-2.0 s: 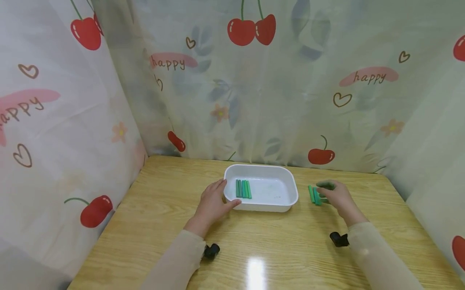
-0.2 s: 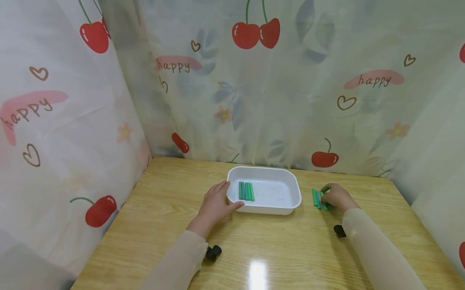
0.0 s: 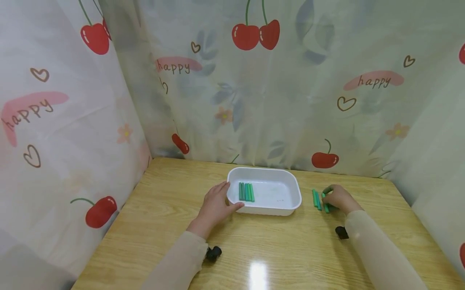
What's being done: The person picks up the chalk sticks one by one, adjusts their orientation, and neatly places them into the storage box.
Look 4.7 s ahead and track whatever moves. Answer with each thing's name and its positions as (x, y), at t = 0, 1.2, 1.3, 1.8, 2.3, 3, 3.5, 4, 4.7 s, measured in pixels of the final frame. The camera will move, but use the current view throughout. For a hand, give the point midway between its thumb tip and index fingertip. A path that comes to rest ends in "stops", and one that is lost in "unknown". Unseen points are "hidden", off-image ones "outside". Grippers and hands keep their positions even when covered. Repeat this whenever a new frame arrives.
light green chalk stick: (325, 203) (321, 187) (318, 186) (303, 179) (284, 177) (263, 183) (260, 188) (258, 192) (256, 193)
right hand: (321, 195) (315, 178) (313, 177) (298, 171) (281, 170) (261, 176) (259, 183) (257, 186) (261, 185)

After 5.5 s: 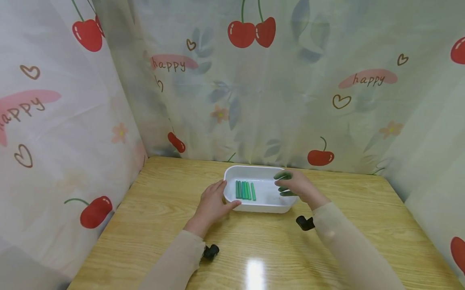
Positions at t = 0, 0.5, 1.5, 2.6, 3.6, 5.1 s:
teal chalk stick: (314, 199) (314, 199) (314, 199) (315, 198) (317, 205) (309, 183)
right hand: (273, 179) (287, 178) (308, 183) (311, 189) (311, 195) (304, 174)

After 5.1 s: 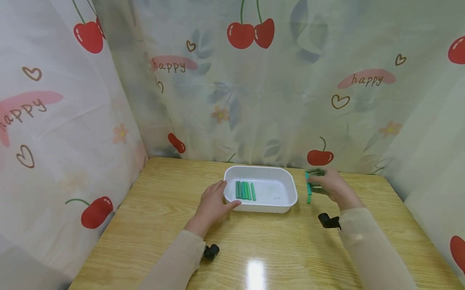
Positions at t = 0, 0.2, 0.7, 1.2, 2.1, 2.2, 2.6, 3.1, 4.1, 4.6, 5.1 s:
teal chalk stick: (308, 183) (304, 180) (292, 174) (274, 173) (259, 185) (259, 186) (259, 190) stops
right hand: (303, 174) (300, 170) (287, 166) (271, 166) (257, 179) (257, 180) (257, 183) (258, 183) (272, 177) (282, 177) (295, 180)

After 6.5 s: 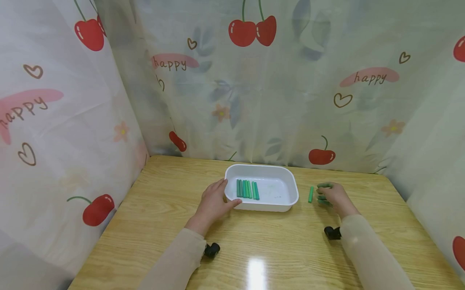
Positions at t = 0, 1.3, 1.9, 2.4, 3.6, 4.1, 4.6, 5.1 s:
green chalk stick: (311, 194) (310, 195) (312, 197) (315, 195) (301, 177) (285, 176) (273, 177) (264, 182)
right hand: (315, 186) (308, 189) (308, 190) (310, 186) (296, 170) (282, 168) (271, 170) (262, 177)

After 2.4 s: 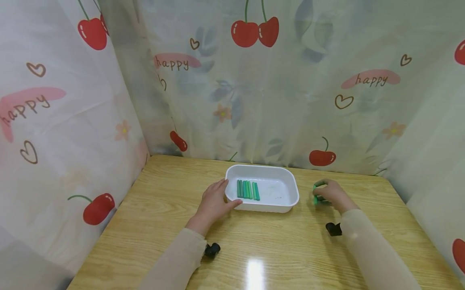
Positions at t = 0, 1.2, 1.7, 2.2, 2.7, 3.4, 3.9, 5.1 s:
green chalk stick: (315, 196) (302, 178) (286, 177) (274, 177) (265, 183) (263, 191) stops
right hand: (311, 187) (297, 170) (283, 169) (272, 171) (263, 177) (260, 184) (260, 185) (270, 183)

